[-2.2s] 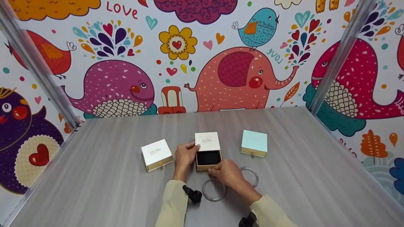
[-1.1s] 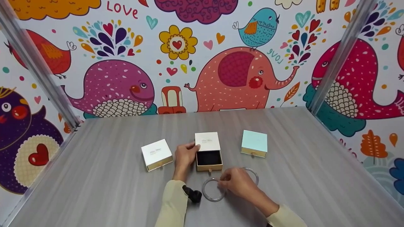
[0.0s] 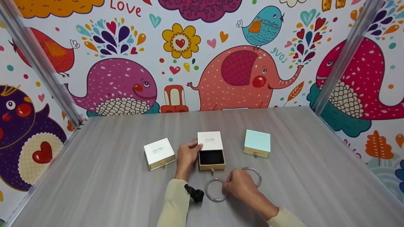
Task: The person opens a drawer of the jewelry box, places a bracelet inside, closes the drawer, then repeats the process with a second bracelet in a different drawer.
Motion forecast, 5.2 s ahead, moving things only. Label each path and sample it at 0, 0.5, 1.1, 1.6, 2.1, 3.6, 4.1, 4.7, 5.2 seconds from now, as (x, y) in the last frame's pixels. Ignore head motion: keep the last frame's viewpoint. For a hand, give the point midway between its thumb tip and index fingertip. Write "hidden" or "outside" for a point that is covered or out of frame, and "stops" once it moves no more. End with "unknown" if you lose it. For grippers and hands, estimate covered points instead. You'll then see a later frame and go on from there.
translucent gray bangle: (217, 190) (217, 188) (216, 181) (216, 175) (216, 176) (212, 157) stops
right hand: (226, 190) (229, 189) (226, 182) (226, 177) (225, 177) (221, 159) (221, 158) stops

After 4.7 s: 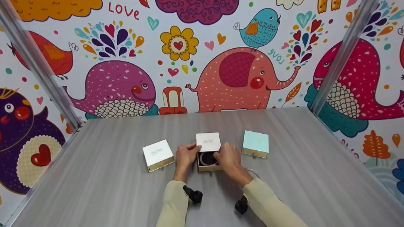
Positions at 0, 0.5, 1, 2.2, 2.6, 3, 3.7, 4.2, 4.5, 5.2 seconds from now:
right hand: (220, 158) (218, 158) (216, 157) (214, 167) (214, 175) (212, 178) (210, 176) (210, 175) (210, 174) (209, 171)

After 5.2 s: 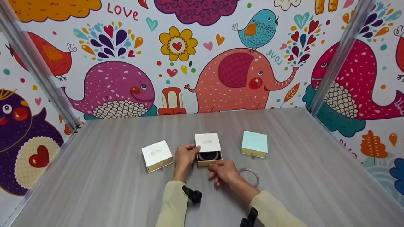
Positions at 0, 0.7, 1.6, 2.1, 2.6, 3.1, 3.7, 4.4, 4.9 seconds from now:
left hand: (198, 149) (198, 149) (197, 149) (197, 149) (198, 149) (198, 149) (197, 150) (199, 146) (218, 150)
right hand: (208, 171) (208, 168) (208, 164) (208, 163) (208, 161) (208, 161) (208, 161) (221, 160) (250, 144)

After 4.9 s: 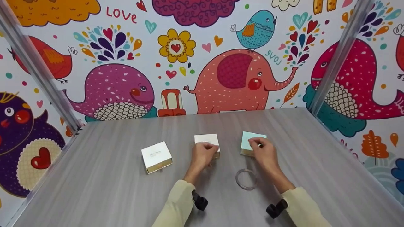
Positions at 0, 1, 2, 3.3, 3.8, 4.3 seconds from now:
left hand: (217, 151) (250, 161) (255, 160) (254, 166) (253, 168) (253, 171)
right hand: (249, 144) (261, 141) stops

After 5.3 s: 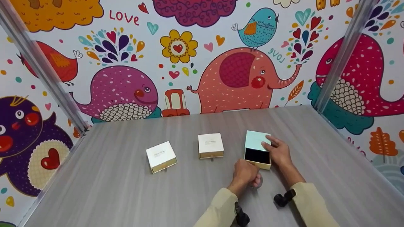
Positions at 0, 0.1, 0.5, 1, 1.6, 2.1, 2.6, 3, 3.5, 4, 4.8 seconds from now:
translucent gray bangle: (254, 179) (254, 179) (254, 179) (254, 179) (252, 178) (252, 179) (251, 180) (251, 180) (254, 174) (256, 162) (258, 158)
left hand: (257, 175) (257, 176) (258, 176) (253, 174) (240, 179) (240, 179) (241, 179) (241, 178) (243, 173) (246, 161) (250, 156)

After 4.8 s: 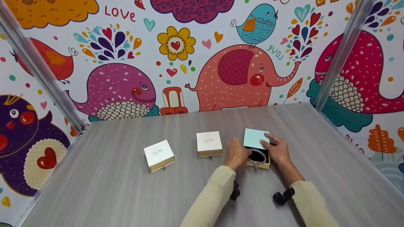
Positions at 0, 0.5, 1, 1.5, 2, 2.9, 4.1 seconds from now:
left hand: (248, 155) (250, 154) (248, 151) (248, 151) (250, 154) (257, 174) (256, 172)

